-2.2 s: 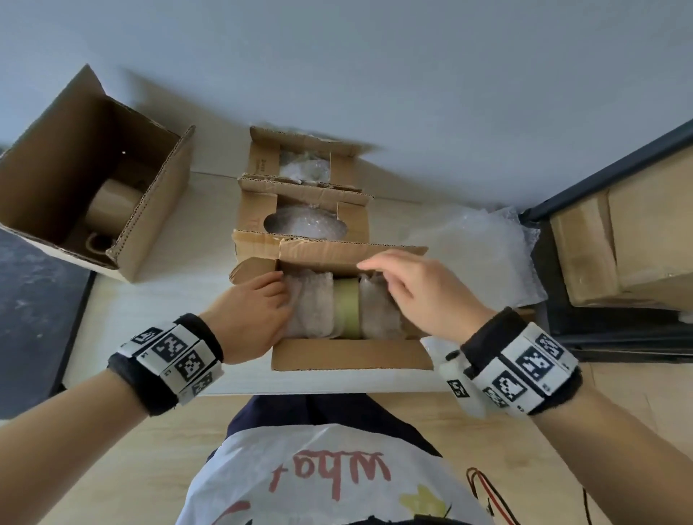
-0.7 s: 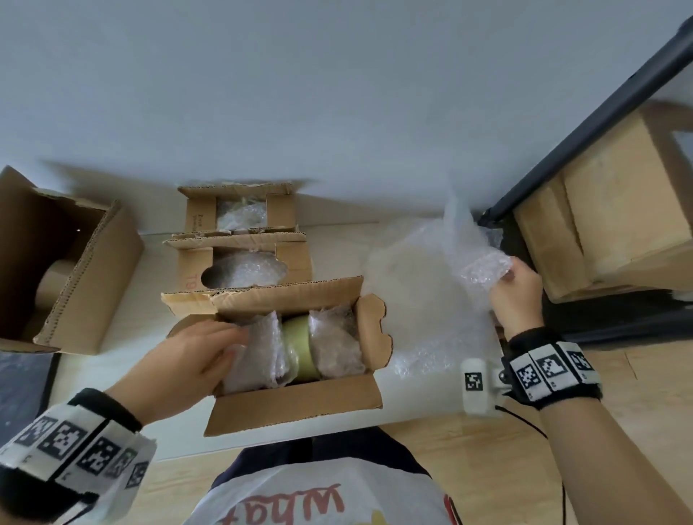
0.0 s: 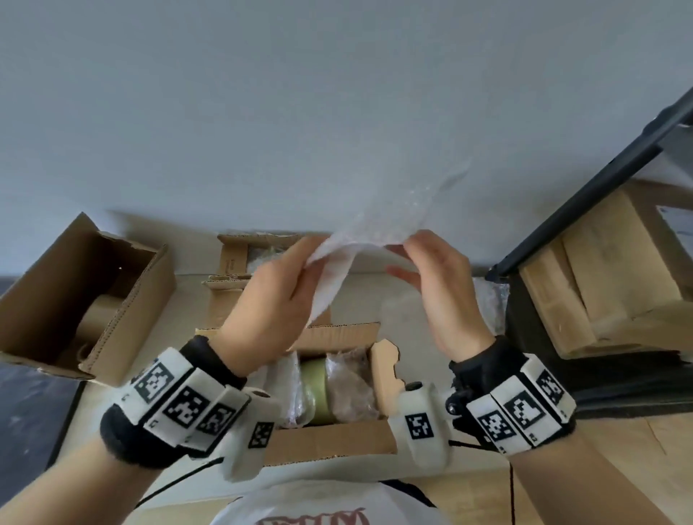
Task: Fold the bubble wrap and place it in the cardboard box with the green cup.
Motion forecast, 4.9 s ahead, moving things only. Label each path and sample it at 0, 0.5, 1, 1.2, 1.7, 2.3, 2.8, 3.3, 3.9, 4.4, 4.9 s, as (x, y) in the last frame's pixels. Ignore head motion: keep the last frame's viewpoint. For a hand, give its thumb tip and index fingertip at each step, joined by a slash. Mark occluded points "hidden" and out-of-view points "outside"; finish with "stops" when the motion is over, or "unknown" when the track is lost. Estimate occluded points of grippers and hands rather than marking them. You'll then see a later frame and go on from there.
bubble wrap sheet: (374, 225) (317, 243) (325, 326) (317, 314) (291, 313) (276, 389) (277, 393) (280, 395) (289, 383) (296, 381) (303, 382)
left hand: (317, 254)/(344, 261) (238, 247)/(267, 239) (223, 316)/(255, 290) (288, 301)/(292, 304) (248, 271)/(262, 288) (262, 374)/(253, 340) (255, 416)/(264, 383) (253, 412)/(251, 409) (288, 418)/(305, 399) (303, 425)/(315, 409) (310, 406)/(315, 399)
right hand: (400, 236)/(391, 238) (399, 269)/(386, 259) (384, 254)/(376, 258) (349, 266)/(346, 222) (306, 343)/(289, 320) (300, 400)/(279, 375) (305, 412)/(285, 367) (317, 404)/(296, 379) (422, 323)/(416, 313) (421, 373)/(427, 352) (479, 329)/(479, 326)

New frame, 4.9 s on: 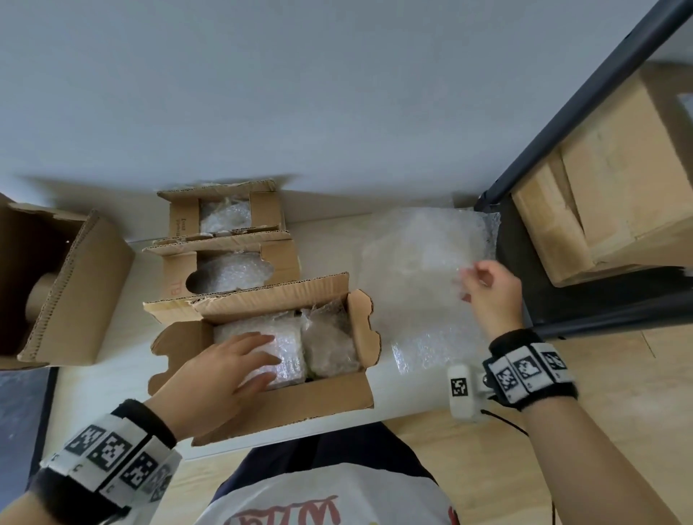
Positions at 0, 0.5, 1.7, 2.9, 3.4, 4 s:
bubble wrap sheet: (265, 349) (204, 369) stops
bubble wrap sheet: (433, 260) (375, 147) (254, 228) (295, 334) (296, 330) (298, 348)
left hand: (278, 372)/(288, 361) (393, 325)/(357, 208) (252, 253)/(230, 192) (251, 294)/(253, 272) (247, 382)/(260, 371) (274, 375)/(298, 361)
right hand: (464, 267)/(465, 264) (404, 202)/(405, 213) (299, 179)/(306, 176) (352, 253)/(325, 269) (342, 351)/(340, 358) (331, 358)/(300, 314)

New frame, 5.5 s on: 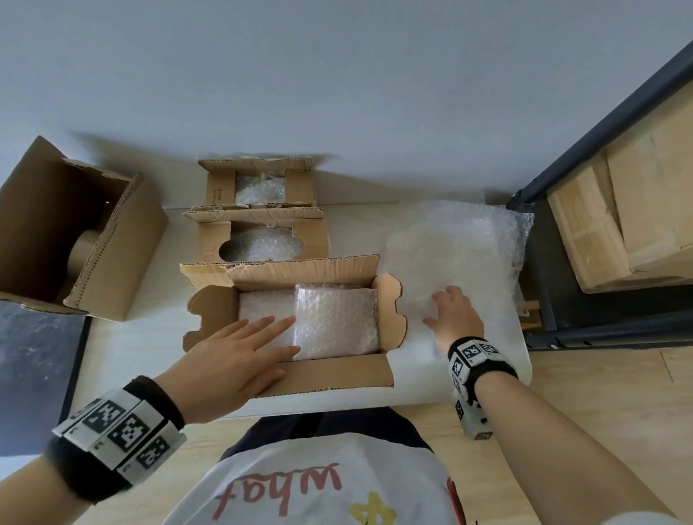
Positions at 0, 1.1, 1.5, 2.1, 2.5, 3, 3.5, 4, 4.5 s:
bubble wrap sheet: (449, 265) (375, 101) (209, 57) (275, 180) (269, 207) (260, 231) (290, 300) (303, 319) (306, 325)
left hand: (282, 369)/(303, 346) (334, 138)/(347, 123) (145, 33)/(194, 38) (210, 146)/(228, 127) (213, 184)/(240, 172) (230, 247)/(234, 215) (218, 331)/(232, 326) (223, 364)/(249, 358) (275, 357)/(288, 307)
right hand: (426, 314)/(434, 296) (427, 97)/(429, 110) (385, 124)/(372, 129) (295, 138)/(275, 148) (288, 163)/(301, 173) (291, 153)/(308, 146) (353, 313)/(365, 325) (378, 346)/(356, 340) (343, 352)/(329, 289)

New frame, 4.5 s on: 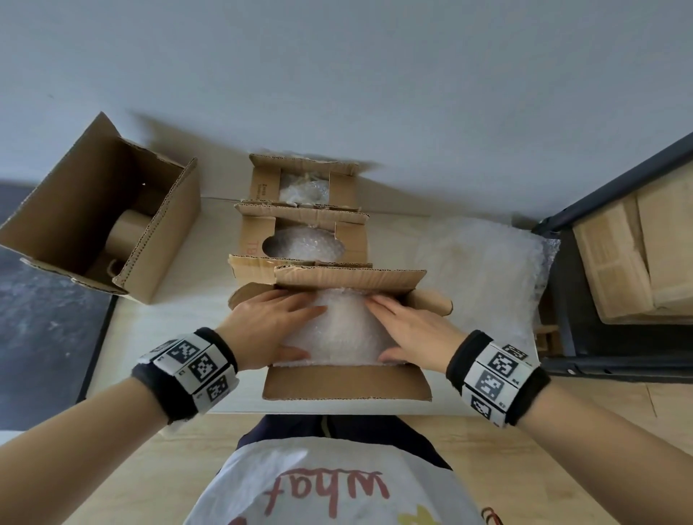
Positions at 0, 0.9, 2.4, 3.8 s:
left hand: (310, 356)/(325, 308) (280, 337)/(313, 304) (226, 369)/(238, 311) (279, 349)/(283, 294)
right hand: (376, 357)/(365, 294) (402, 335)/(382, 302) (449, 362)/(433, 311) (401, 345)/(406, 296)

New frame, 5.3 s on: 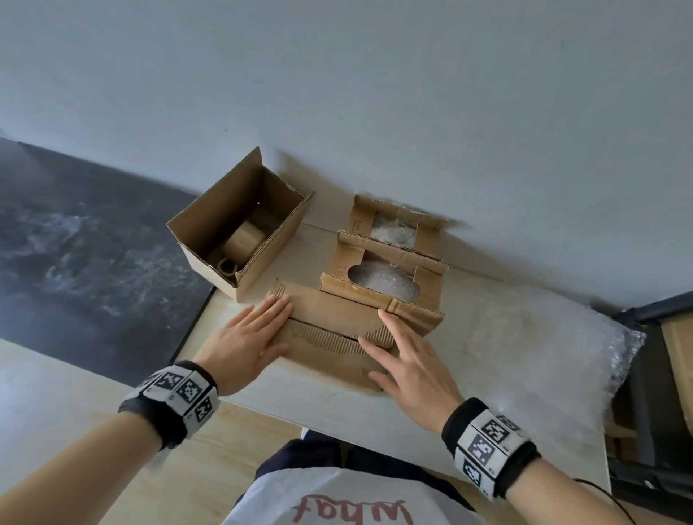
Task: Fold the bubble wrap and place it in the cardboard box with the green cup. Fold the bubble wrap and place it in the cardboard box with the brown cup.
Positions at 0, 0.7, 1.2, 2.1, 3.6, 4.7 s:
small cardboard box with torn flaps: (330, 336) (316, 340) (241, 316) (236, 310) stops
deep cardboard box: (240, 225) (240, 225) (240, 225) (238, 219) (509, 367) (424, 385)
brown cup: (244, 242) (244, 242) (244, 242) (249, 235) (507, 387) (399, 385)
left hand: (286, 343)/(289, 300) (276, 359)/(267, 306) (200, 341)/(190, 286) (193, 245)/(187, 250) (419, 320)/(421, 329) (388, 397)/(371, 356)
right hand: (368, 374)/(360, 335) (349, 390)/(366, 316) (277, 353)/(292, 294) (286, 187)/(292, 179) (665, 413)/(646, 398) (539, 363)/(536, 357)

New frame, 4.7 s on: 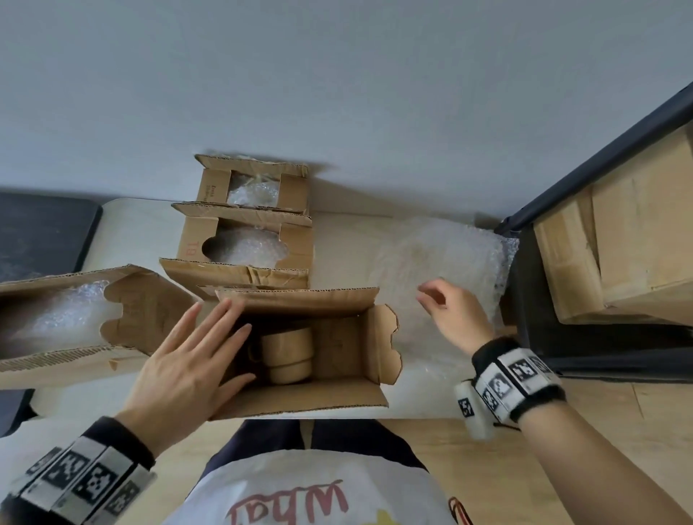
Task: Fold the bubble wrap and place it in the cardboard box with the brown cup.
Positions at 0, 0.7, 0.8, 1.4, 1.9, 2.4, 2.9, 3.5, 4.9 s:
deep cardboard box: (301, 349) (302, 350) (302, 345) (306, 350) (306, 350) (306, 350) (302, 357) (287, 336) (305, 344)
brown cup: (287, 354) (287, 354) (287, 354) (287, 354) (287, 354) (287, 354) (287, 354) hidden (307, 355)
bubble wrap sheet: (449, 265) (443, 261) (444, 251) (428, 240) (347, 235) (301, 256) (288, 265) (261, 336) (282, 342)
left hand: (251, 375)/(239, 334) (264, 409)/(229, 313) (265, 406)/(234, 302) (291, 322)/(288, 246) (313, 245)/(310, 199) (257, 225)/(254, 228) (224, 363)/(237, 346) (213, 385)/(210, 315) (233, 396)/(236, 343)
right hand: (418, 294)/(419, 288) (443, 289)/(444, 286) (458, 282)/(457, 279) (519, 188)/(497, 176) (406, 209)/(393, 194) (304, 305)/(291, 304) (297, 252)/(311, 224) (260, 328)/(262, 319) (311, 350)/(287, 346)

